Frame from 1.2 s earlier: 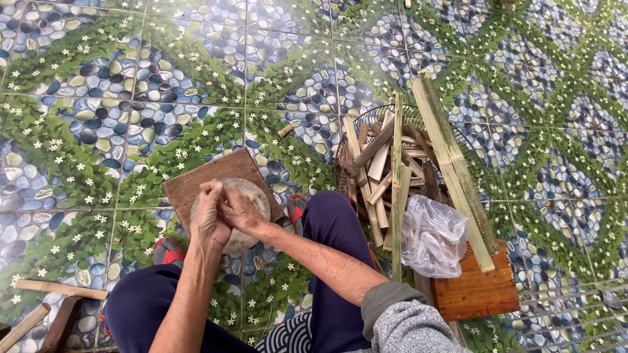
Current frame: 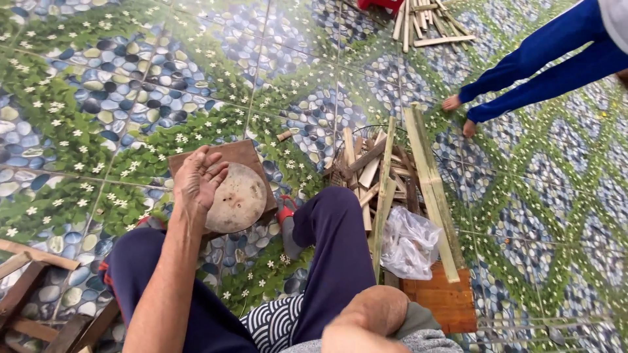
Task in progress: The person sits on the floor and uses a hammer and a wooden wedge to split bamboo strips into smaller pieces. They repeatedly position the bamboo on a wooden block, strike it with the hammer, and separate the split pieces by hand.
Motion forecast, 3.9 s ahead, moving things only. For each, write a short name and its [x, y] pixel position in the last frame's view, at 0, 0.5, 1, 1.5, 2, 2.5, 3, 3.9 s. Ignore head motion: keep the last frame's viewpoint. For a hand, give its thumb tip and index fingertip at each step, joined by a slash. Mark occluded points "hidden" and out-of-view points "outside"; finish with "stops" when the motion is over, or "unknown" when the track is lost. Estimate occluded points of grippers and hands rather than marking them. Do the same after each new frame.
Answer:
short green bamboo strip: hidden hidden hidden [464, 40] [342, 110] [287, 130] [269, 131] [248, 152]
left hand: [202, 153]/[203, 148] [194, 152]/[196, 146] [192, 151]/[197, 147] [188, 151]/[195, 147] [225, 150]/[231, 145] [217, 146]/[231, 148] [233, 156]/[243, 154] [213, 155]/[214, 146]

